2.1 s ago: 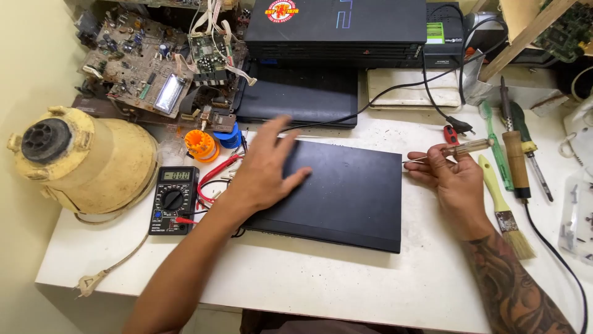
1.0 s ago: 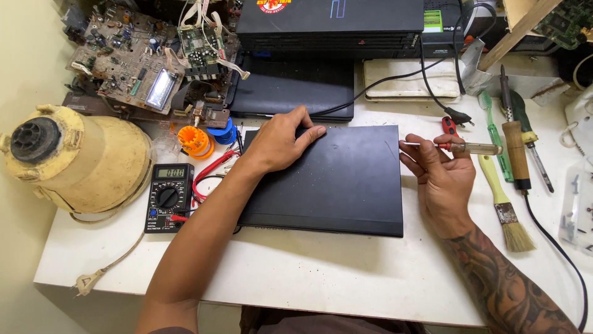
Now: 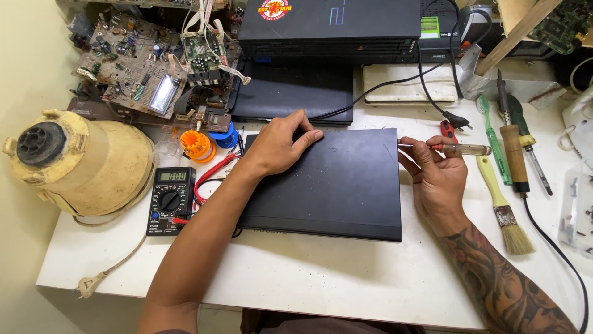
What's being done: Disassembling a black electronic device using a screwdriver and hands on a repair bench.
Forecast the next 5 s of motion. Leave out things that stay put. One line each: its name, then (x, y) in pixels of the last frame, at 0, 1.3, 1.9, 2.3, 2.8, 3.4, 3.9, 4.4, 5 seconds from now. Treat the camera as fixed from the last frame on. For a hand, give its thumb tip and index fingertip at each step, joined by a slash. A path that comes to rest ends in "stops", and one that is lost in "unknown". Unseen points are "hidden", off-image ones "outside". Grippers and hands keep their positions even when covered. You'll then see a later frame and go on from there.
screwdriver with clear handle and red collar: (445, 148) (444, 144) (441, 145) (441, 149) (440, 153) (439, 153) (435, 156) (438, 156) (435, 160)
right hand: (418, 140)/(427, 141) (452, 131)/(473, 126) (463, 139)/(454, 140) (455, 146)/(446, 143) (455, 158)/(447, 134) (448, 144)/(434, 150) (440, 154)/(427, 148) (432, 166)/(430, 153) (438, 158)/(425, 154)

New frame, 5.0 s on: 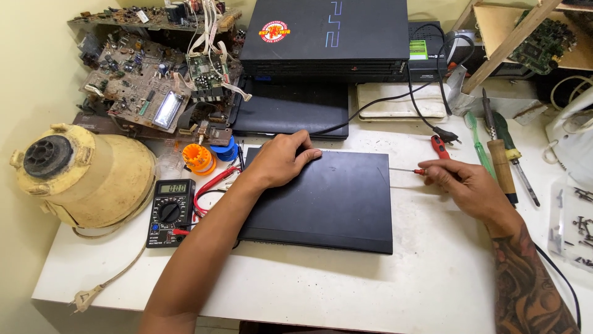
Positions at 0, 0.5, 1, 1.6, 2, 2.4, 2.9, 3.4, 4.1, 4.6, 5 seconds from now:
right hand: (431, 170)/(419, 166) (432, 169)/(419, 167) (411, 190)/(410, 167) (404, 189)/(402, 170) (414, 183)/(405, 170) (418, 180)/(401, 165) (422, 183)/(414, 169) (430, 190)/(421, 165) (431, 189)/(433, 158) (431, 182)/(424, 153) (428, 182)/(417, 157)

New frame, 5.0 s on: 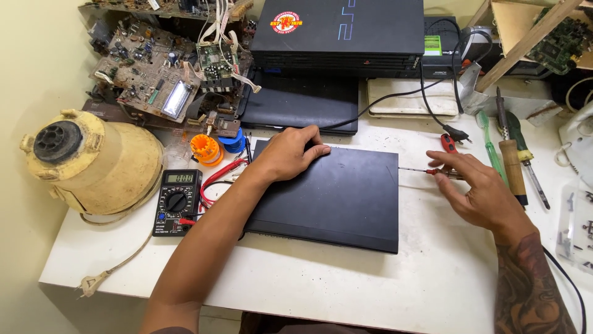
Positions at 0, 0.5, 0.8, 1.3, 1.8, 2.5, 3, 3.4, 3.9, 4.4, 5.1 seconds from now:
screwdriver with clear handle and red collar: (440, 173) (439, 174) (445, 177) (424, 176) (422, 178) (420, 180) (425, 177) (421, 180) (427, 172) (426, 153) (333, 100)
left hand: (328, 149)/(318, 150) (328, 150)/(318, 149) (328, 149)/(319, 150) (329, 149)/(321, 149) (328, 150)/(320, 150) (329, 150)/(320, 150) (329, 150)/(321, 149) (328, 150)/(321, 149) (331, 155)/(321, 149) (339, 149)/(327, 145) (340, 149)/(329, 144)
right hand: (438, 179)/(428, 153) (436, 182)/(426, 159) (426, 180)/(428, 166) (400, 169)/(395, 170) (398, 180)/(399, 169) (399, 181)/(399, 173) (402, 172)/(397, 172) (400, 186)/(398, 173) (410, 165)/(412, 150) (411, 145)/(414, 144) (317, 104)/(315, 99)

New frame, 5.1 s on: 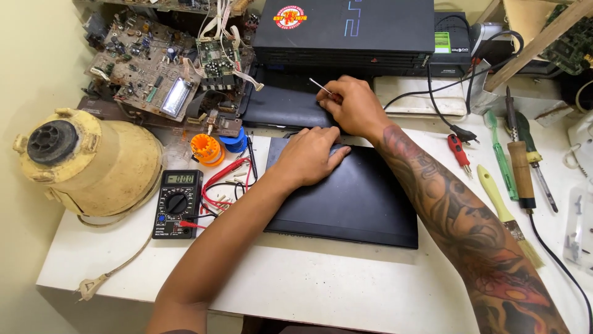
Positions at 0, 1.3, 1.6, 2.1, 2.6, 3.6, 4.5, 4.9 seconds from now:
flat black DVD player: (340, 191) (336, 183) (331, 176) (331, 176) (330, 176) (328, 181) stops
screwdriver with clear handle and red collar: (339, 99) (476, 168) (463, 185) (463, 185) (464, 185) (460, 213) (452, 218) (452, 219)
left hand: (347, 150)/(335, 145) (336, 132)/(320, 139) (328, 125)/(309, 135) (328, 124)/(309, 135) (328, 124)/(309, 135) (332, 131)/(316, 140) (338, 135)/(320, 143) (339, 136)/(321, 144)
right hand: (323, 102)/(320, 97) (499, 159)/(497, 147) (483, 169)/(495, 165) (482, 167)/(498, 166) (481, 167)/(497, 165) (475, 208)/(460, 205) (460, 220)/(446, 213) (458, 223)/(446, 210)

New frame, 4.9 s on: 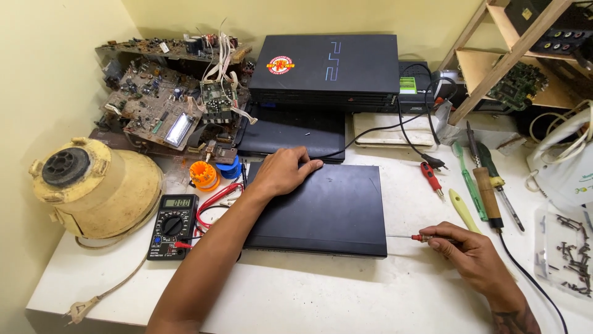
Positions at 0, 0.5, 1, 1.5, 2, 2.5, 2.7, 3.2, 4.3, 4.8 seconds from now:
right hand: (433, 241)/(421, 230) (435, 242)/(419, 234) (428, 248)/(422, 232) (434, 249)/(433, 218) (431, 248)/(431, 213) (428, 250)/(433, 214) (441, 230)/(425, 222) (445, 227)/(429, 215) (437, 237)/(428, 216) (422, 252)/(422, 232)

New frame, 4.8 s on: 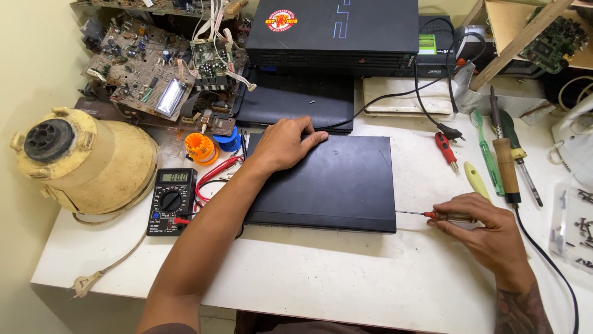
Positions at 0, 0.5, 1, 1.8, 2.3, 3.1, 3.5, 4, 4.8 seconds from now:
flat black DVD player: (320, 181) (319, 182) (319, 181) (322, 182) (315, 183) (317, 183) (316, 182) (384, 191) (391, 192)
screwdriver with clear handle and red collar: (438, 216) (438, 216) (446, 203) (445, 183) (342, 103) (310, 116) (265, 96) (262, 136) (278, 167)
left hand: (326, 135)/(310, 143) (327, 135)/(310, 141) (326, 135)/(310, 142) (328, 138)/(314, 142) (313, 142)/(310, 139) (320, 108)/(330, 105) (270, 87)/(282, 89) (272, 141)/(283, 136) (288, 169)/(297, 161)
right hand: (433, 227)/(435, 207) (433, 229)/(433, 197) (438, 214)/(437, 196) (422, 187)/(421, 176) (333, 112)/(331, 109) (312, 134)/(327, 112) (338, 186)/(364, 138) (415, 187)/(417, 142) (399, 171)/(410, 147)

